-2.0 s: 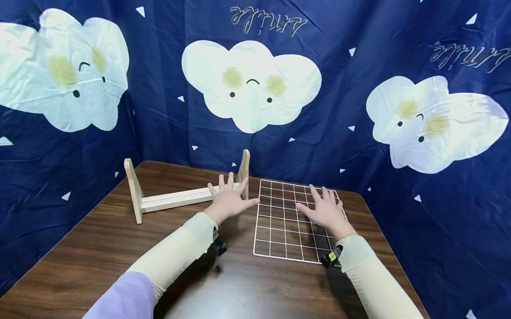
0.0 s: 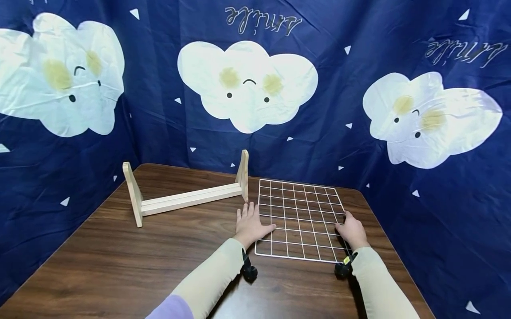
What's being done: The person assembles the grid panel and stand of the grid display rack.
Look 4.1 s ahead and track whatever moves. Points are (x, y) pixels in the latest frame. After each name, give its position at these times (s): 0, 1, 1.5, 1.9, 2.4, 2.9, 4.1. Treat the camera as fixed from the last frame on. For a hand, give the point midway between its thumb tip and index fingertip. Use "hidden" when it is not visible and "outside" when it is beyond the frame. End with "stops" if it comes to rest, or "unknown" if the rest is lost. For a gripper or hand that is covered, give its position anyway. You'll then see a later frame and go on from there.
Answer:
white wire grid panel: (298, 218) (297, 218) (297, 219) (296, 219) (295, 216) (295, 212) (303, 194)
left hand: (260, 215) (259, 214) (258, 214) (256, 214) (255, 212) (255, 207) (253, 190)
right hand: (336, 219) (333, 222) (332, 223) (334, 223) (334, 221) (335, 216) (338, 198)

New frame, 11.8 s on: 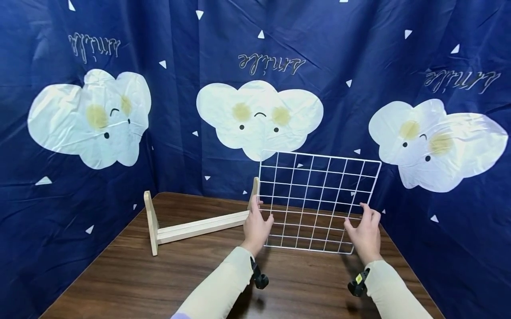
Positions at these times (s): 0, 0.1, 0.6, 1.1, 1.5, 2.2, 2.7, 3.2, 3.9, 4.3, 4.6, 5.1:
left hand: (259, 206) (259, 206) (259, 206) (259, 205) (259, 206) (259, 206) (259, 206) (258, 207) (251, 203) (232, 198) (215, 195) (191, 188)
right hand: (350, 212) (350, 212) (342, 210) (321, 206) (312, 202) (305, 198) stops

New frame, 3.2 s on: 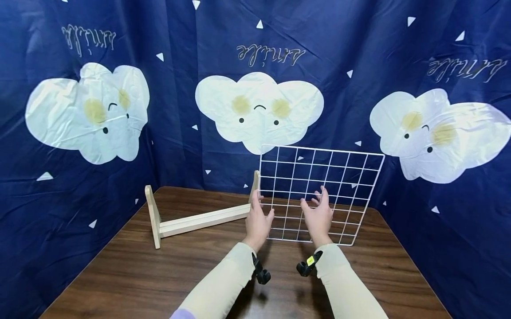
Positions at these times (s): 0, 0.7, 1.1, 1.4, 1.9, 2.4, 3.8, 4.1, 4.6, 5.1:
wooden rack stand: (208, 220) (208, 220) (208, 220) (208, 220) (208, 220) (208, 220) (208, 219) (208, 220) (211, 218) (218, 217)
left hand: (259, 200) (252, 196) (232, 192) (216, 189) (191, 182) (159, 179) (137, 182) (139, 182) (142, 182) (153, 181)

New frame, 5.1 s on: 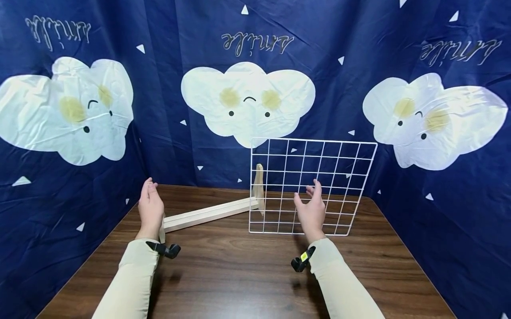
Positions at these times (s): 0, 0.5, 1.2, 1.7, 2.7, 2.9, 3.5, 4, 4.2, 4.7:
wooden rack stand: (212, 214) (217, 212) (223, 213) (228, 211) (239, 213) (242, 213) (247, 214) (253, 214) (255, 214) (260, 214)
left hand: (141, 180) (150, 179) (158, 179) (164, 179) (177, 178) (180, 178) (187, 178) (194, 178) (196, 177) (202, 177)

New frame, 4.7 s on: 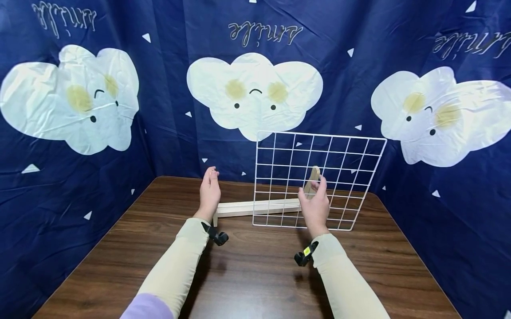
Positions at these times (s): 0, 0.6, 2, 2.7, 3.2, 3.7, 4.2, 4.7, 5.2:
white wire grid panel: (312, 183) (312, 183) (310, 161) (301, 142) (298, 134) (293, 125) (288, 119) (284, 119) (282, 119)
right hand: (304, 183) (304, 182) (302, 157) (295, 139) (291, 130) (286, 122) (281, 119) (277, 118) (275, 118)

